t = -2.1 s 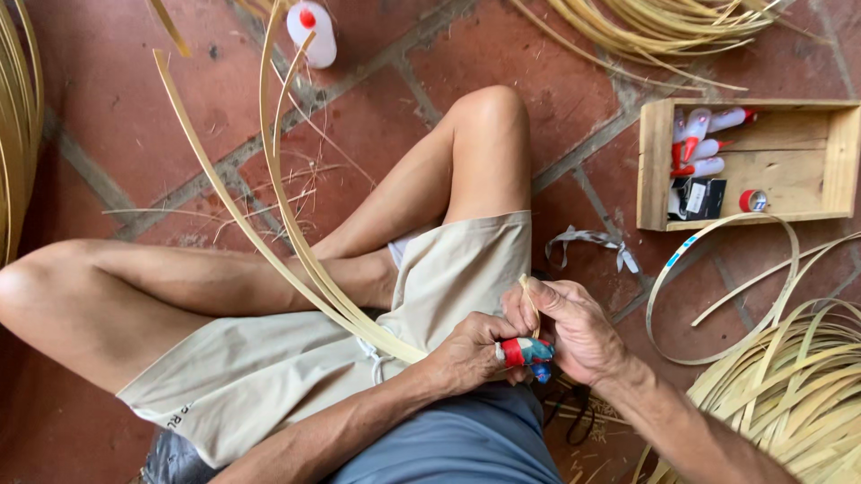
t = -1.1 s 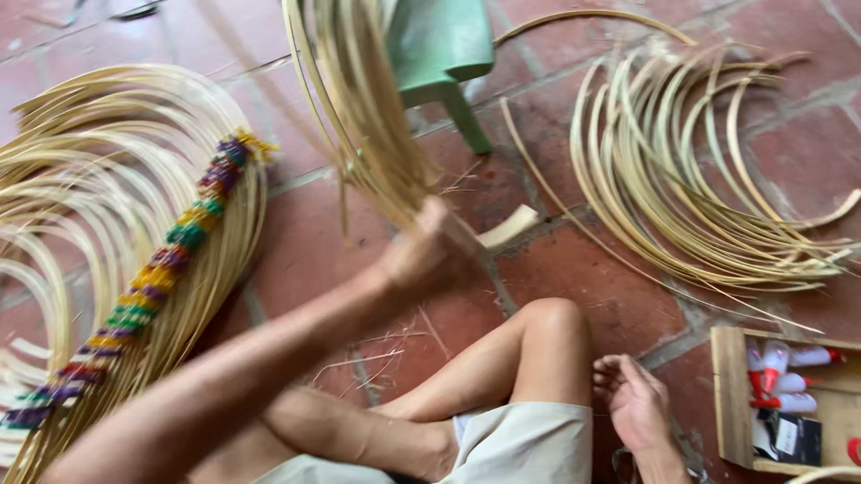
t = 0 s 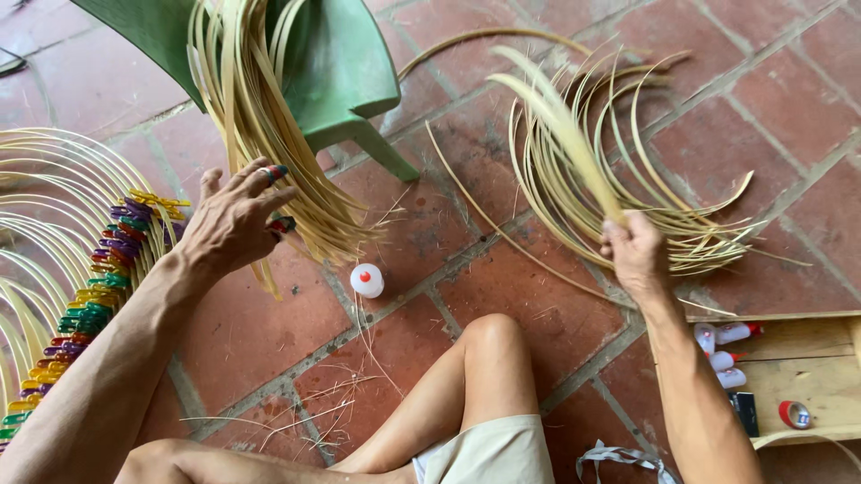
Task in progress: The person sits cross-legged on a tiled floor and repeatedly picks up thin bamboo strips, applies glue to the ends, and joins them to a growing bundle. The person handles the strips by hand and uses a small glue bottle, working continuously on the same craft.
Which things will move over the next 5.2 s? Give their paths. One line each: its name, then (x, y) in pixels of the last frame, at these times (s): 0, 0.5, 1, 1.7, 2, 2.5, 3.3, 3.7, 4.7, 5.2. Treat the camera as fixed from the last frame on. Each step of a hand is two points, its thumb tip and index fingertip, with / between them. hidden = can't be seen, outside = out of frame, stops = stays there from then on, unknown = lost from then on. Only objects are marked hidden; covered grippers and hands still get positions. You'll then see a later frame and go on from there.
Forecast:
bunch of curved bamboo strips: (581, 155) (639, 263) (325, 429) (344, 483) outside outside outside outside outside outside
left hand: (284, 226)/(296, 189) (329, 327)/(330, 303) outside/(428, 460) (440, 471)/(459, 465) (492, 458)/(510, 456) (499, 453)/(521, 446) outside outside outside outside
right hand: (603, 218)/(601, 222) (613, 340)/(613, 333) (456, 400)/(448, 396) (556, 363)/(586, 305) (541, 400)/(601, 318) (547, 420)/(546, 371) (537, 453)/outside outside (585, 399)/(568, 440) (544, 435)/outside

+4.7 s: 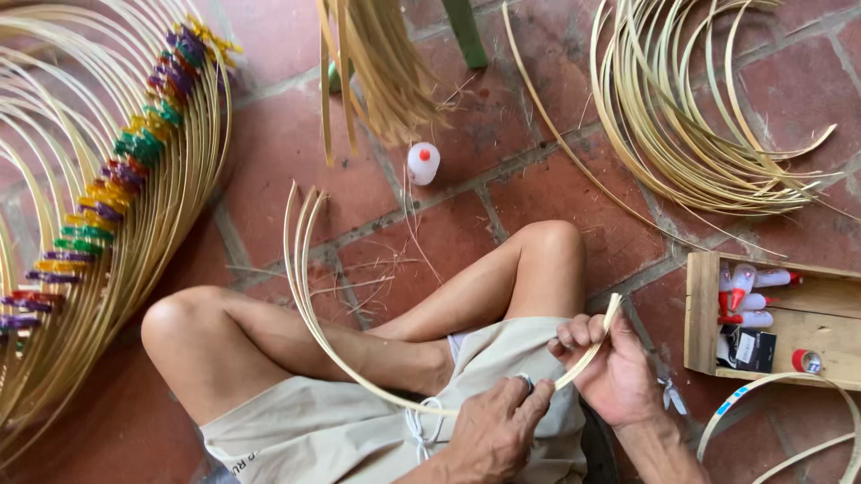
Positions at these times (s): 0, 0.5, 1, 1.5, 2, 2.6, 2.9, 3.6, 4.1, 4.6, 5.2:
bunch of curved bamboo strips: (404, 402) (365, 400) (383, 388) outside hidden hidden hidden hidden hidden hidden hidden
bunch of curved bamboo strips: hidden hidden hidden hidden (622, 127) outside (703, 117) (390, 353) (393, 365) (410, 363) (407, 371)
left hand: (529, 420)/(552, 380) (521, 454)/(547, 406) (508, 374)/(519, 351) (337, 103)/(335, 94) (312, 63)/(331, 62) (336, 206)/(345, 184) (381, 274)/(388, 252) (451, 366)/(469, 356) (515, 357)/(522, 365) (542, 350)/(556, 356) (553, 355)/(565, 363)
right hand: (627, 305)/(603, 338) (578, 332)/(572, 380) (606, 295)/(567, 308) (616, 207)/(649, 184) (637, 161)/(640, 171) outside (656, 232)/(651, 224) (520, 332)/(535, 314) (591, 266)/(584, 212) (607, 299)/(624, 259) (616, 318)/(583, 298)

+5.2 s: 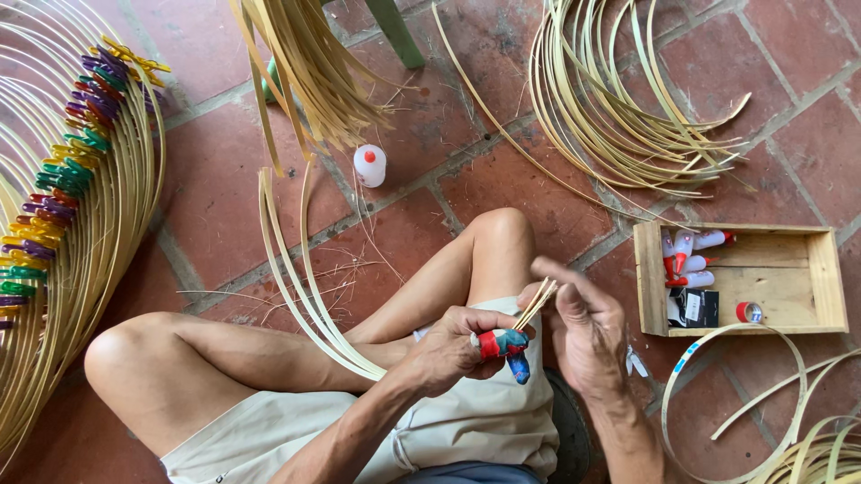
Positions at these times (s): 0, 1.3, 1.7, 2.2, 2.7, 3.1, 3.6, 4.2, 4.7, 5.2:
bunch of curved bamboo strips: (373, 372) (310, 394) (239, 29) hidden hidden hidden hidden hidden hidden hidden
bunch of curved bamboo strips: hidden hidden hidden (655, 43) (627, 139) (353, 285) (371, 338) (383, 356) (391, 348) (394, 336)
left hand: (513, 337)/(526, 343) (488, 370)/(487, 326) (348, 155)/(359, 136) (309, 97)/(324, 89) (395, 249)/(409, 232) (395, 299)/(410, 258) (449, 333)/(460, 338) (499, 362)/(509, 365) (527, 329)/(540, 333) (515, 324)/(540, 320)
right hand: (564, 293)/(534, 278) (556, 217)/(547, 214) (538, 178)/(568, 145) (644, 120)/(628, 132) (577, 218)/(566, 212) (469, 293)/(470, 280) (491, 290)/(490, 269) (596, 255)/(585, 231) (586, 285)/(597, 240) (556, 297)/(582, 261)

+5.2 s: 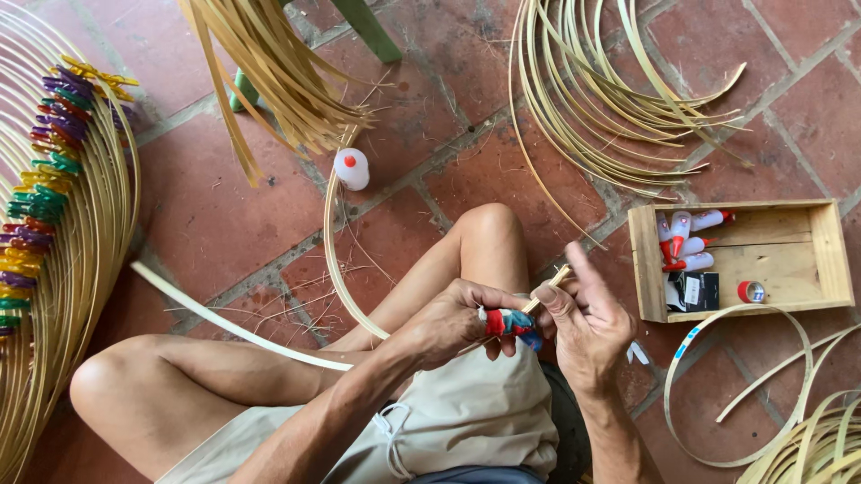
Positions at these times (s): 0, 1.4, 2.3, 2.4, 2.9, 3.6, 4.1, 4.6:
bunch of curved bamboo strips: (383, 343) (363, 389) (144, 14) (141, 14) hidden hidden hidden hidden
bunch of curved bamboo strips: hidden hidden hidden hidden (500, 130) (575, 95) (314, 248) (340, 354)
left hand: (506, 322)/(532, 316) (496, 369)/(500, 346) (230, 97)/(231, 91) (223, 100)/(227, 91) outside outside (379, 331)/(382, 312) (436, 340)/(461, 336)
right hand: (546, 293)/(572, 254) (584, 245)/(568, 281) (560, 169)/(578, 149) (554, 172)/(565, 166) (522, 167)/(532, 165) (540, 184)/(531, 190) (406, 251)/(405, 239) (498, 319)/(521, 291)

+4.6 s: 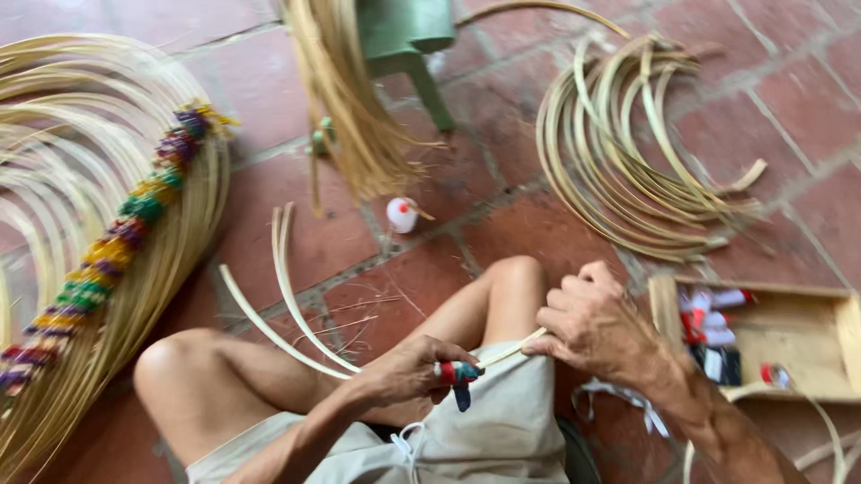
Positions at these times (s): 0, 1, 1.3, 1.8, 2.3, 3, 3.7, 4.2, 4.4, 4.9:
bunch of curved bamboo strips: (370, 375) (382, 413) (364, 437) (391, 440) (309, 147) hidden hidden hidden hidden hidden
bunch of curved bamboo strips: hidden hidden hidden hidden hidden (597, 150) (642, 140) (364, 383) (368, 388) (368, 390)
left hand: (459, 375)/(483, 377) (522, 408)/(539, 412) outside (527, 465)/(535, 427) (406, 245)/(410, 220) (295, 118)/(319, 106) (418, 373)/(435, 333) (441, 390)/(460, 380) (465, 376)/(472, 386) (508, 364)/(519, 371)
right hand: (522, 360)/(546, 337) (583, 362)/(550, 382) (544, 398)/(547, 448) (587, 342)/(565, 357) (572, 273)/(567, 268) (600, 199)/(595, 203) (586, 280)/(586, 267) (492, 345)/(506, 336) (495, 334)/(499, 316) (543, 321)/(551, 272)

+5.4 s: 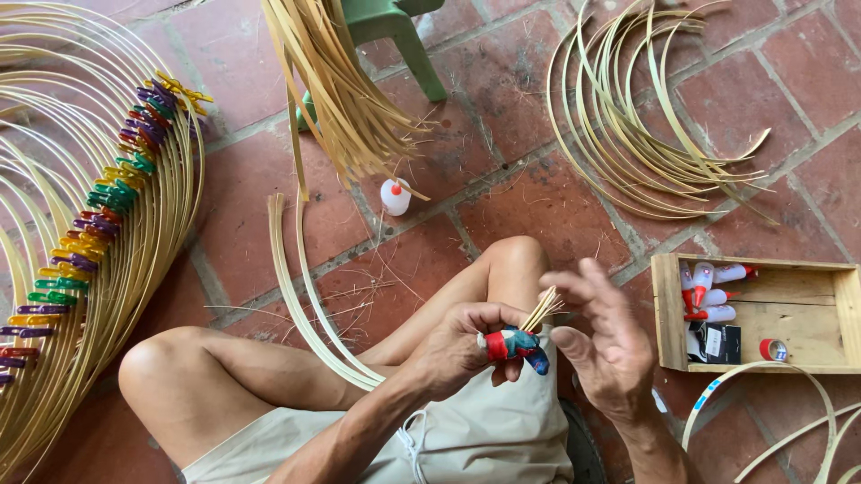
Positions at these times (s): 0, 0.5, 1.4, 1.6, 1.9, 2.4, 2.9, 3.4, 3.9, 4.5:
bunch of curved bamboo strips: (366, 379) (370, 396) (352, 410) (300, 215) outside hidden hidden hidden hidden hidden
bunch of curved bamboo strips: hidden hidden hidden hidden hidden (556, 161) (696, 109) (514, 185) (360, 367) (378, 379)
left hand: (521, 339)/(533, 338) (534, 399)/(542, 397) (491, 357)/(508, 334) (403, 279)/(426, 242) (301, 101)/(321, 98) (272, 98)/(296, 78) (319, 129)/(326, 114) (449, 377)/(470, 351) (441, 376)/(457, 372) (497, 365)/(507, 357)
right hand: (565, 333)/(585, 264) (559, 344)/(536, 377) (572, 247)/(546, 258) (564, 223)/(558, 218) (577, 190)/(613, 163) (574, 191)/(578, 192) (663, 218)/(647, 220) (525, 275)/(525, 266) (493, 335)/(504, 326) (537, 307)/(545, 255)

